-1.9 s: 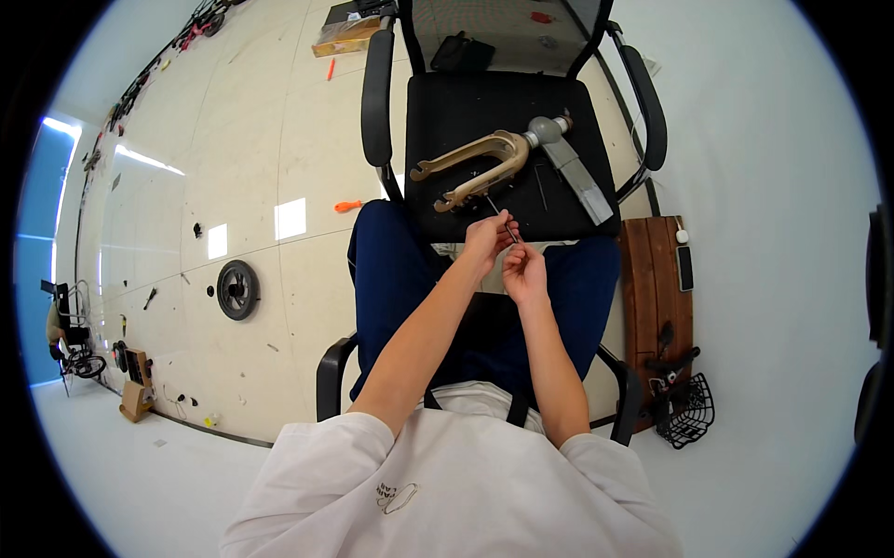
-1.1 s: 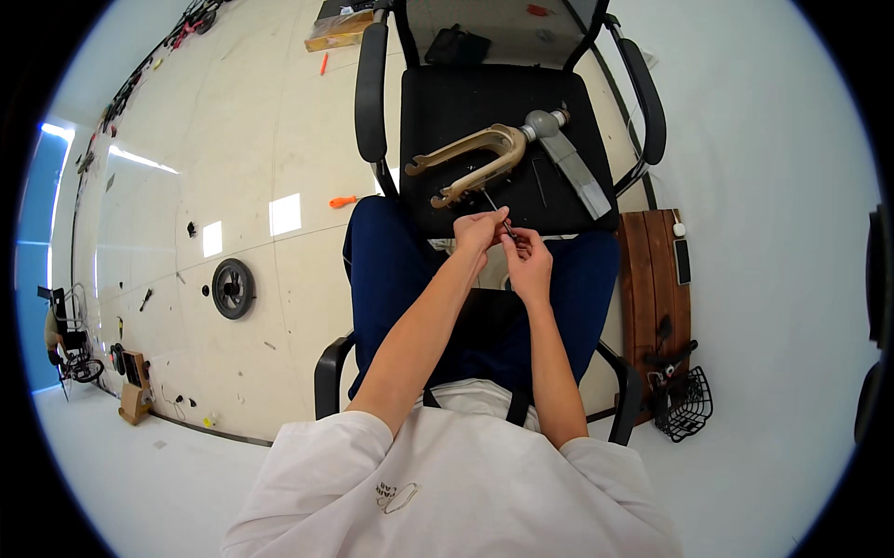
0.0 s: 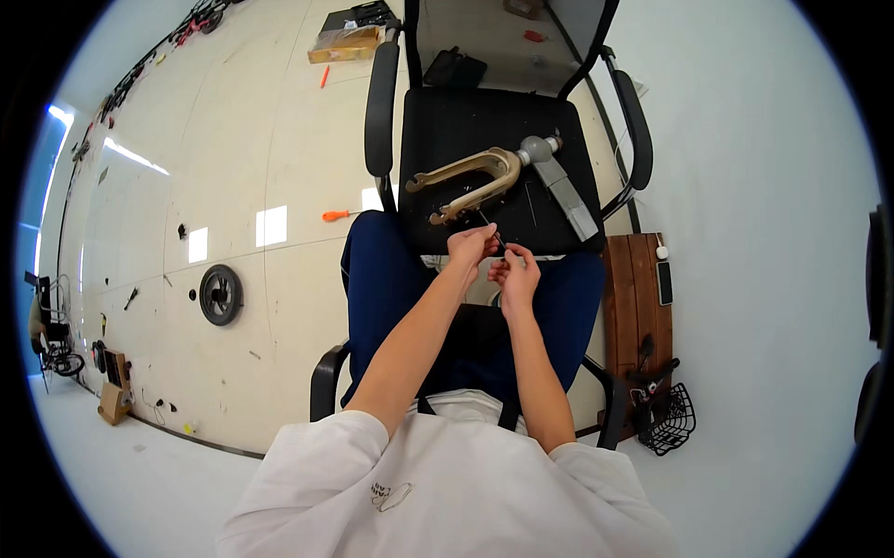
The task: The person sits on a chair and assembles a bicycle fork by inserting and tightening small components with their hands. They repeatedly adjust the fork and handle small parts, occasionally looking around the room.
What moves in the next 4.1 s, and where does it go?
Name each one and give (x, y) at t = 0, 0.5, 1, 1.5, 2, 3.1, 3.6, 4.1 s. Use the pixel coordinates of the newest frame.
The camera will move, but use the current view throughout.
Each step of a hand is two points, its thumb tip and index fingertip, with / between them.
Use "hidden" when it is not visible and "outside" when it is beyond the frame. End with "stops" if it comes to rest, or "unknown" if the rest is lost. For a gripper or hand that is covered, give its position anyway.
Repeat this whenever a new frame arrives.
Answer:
left hand: (492, 225)/(494, 232) (492, 223)/(493, 227) (490, 224)/(495, 224) (490, 223)/(491, 227) (495, 227)/(488, 230) (488, 220)/(490, 228) (498, 213)/(508, 217) (502, 217)/(496, 224)

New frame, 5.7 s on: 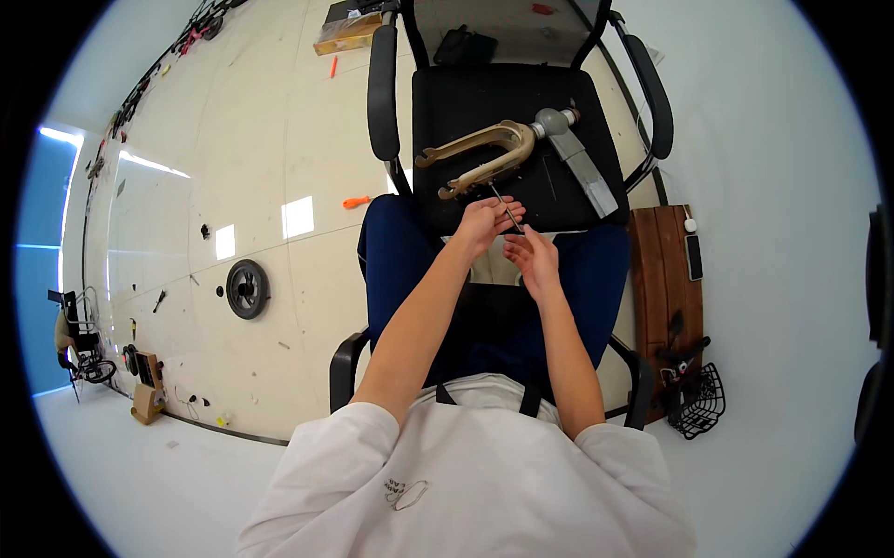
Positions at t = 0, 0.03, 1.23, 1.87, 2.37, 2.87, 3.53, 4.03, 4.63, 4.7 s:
right hand: (533, 224)/(518, 227) (531, 225)/(515, 228) (524, 234)/(522, 225) (525, 229)/(519, 229) (519, 237)/(519, 226) (529, 227)/(533, 214) (526, 223)/(525, 212) (517, 237)/(513, 225) (516, 232)/(523, 217) (518, 232)/(520, 219)

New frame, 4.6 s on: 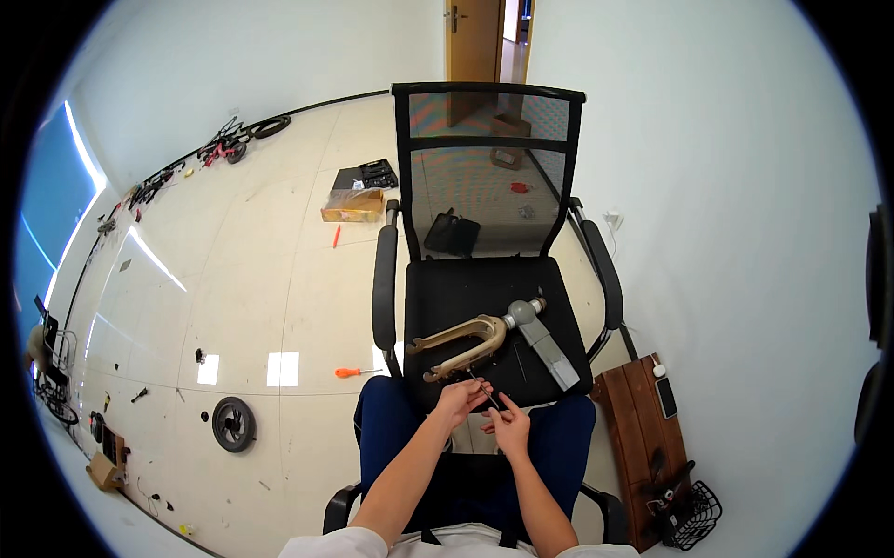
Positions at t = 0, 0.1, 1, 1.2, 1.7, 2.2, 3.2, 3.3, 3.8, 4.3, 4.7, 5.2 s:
right hand: (491, 407)/(497, 394) (492, 407)/(494, 396) (509, 395)/(512, 391) (496, 406)/(502, 395) (507, 398)/(497, 394) (494, 404)/(501, 396) (513, 394)/(506, 390) (515, 396)/(507, 392) (500, 403)/(504, 396) (488, 408)/(487, 408) (494, 403)/(484, 407) (490, 403)/(491, 400)

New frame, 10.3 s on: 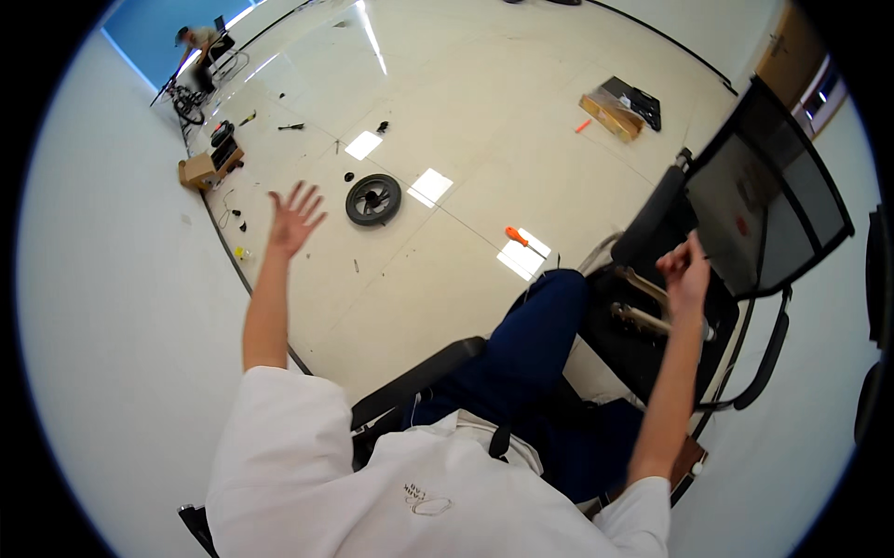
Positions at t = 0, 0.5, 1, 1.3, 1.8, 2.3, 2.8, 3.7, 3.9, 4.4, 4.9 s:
thin dark metal rod: hidden (514, 91) (563, 62) (682, 194) (532, 300) hidden hidden hidden (573, 374) (616, 355) (623, 347)
left hand: (268, 191)/(303, 182) (284, 128)/(320, 131) (233, 91)/(256, 85) (297, 276)/(303, 334) (398, 262)/(430, 306) (605, 354)/(605, 361) (589, 374)/(592, 371) (586, 365)/(589, 358) (586, 363)/(588, 362) (622, 340)/(622, 341) (624, 340)/(624, 338)
right hand: (695, 234)/(684, 252) (481, 82)/(474, 99) (534, 26)/(529, 26) (667, 172)/(661, 181) (508, 291)/(493, 292) (566, 363)/(560, 377) (572, 379)/(556, 384) (567, 372)/(559, 375) (565, 383)/(562, 378) (611, 372)/(606, 371) (617, 363)/(613, 362)

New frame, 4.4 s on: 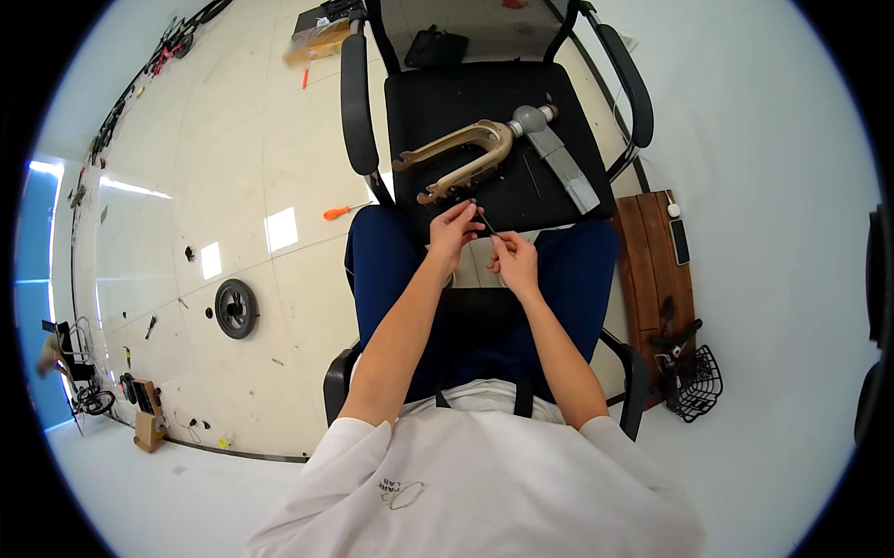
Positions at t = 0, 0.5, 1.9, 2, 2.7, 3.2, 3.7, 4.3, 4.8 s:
thin dark metal rod: (485, 220) (484, 207) (492, 208) (492, 206) (502, 207) (492, 204) (481, 200) stops
left hand: (474, 206)/(478, 203) (477, 202)/(479, 198) (488, 190)/(495, 194) (489, 190)/(498, 193) (498, 186)/(501, 191) (489, 182)/(491, 182) (478, 187)/(481, 189) (479, 193)/(483, 200) (480, 193)/(481, 199)
right hand: (495, 238)/(492, 240) (493, 225)/(490, 227) (515, 217)/(505, 220) (520, 217)/(508, 220) (512, 231)/(503, 211) (496, 221)/(491, 203) (491, 219)/(489, 219) (491, 221)/(479, 239) (496, 218)/(478, 235)

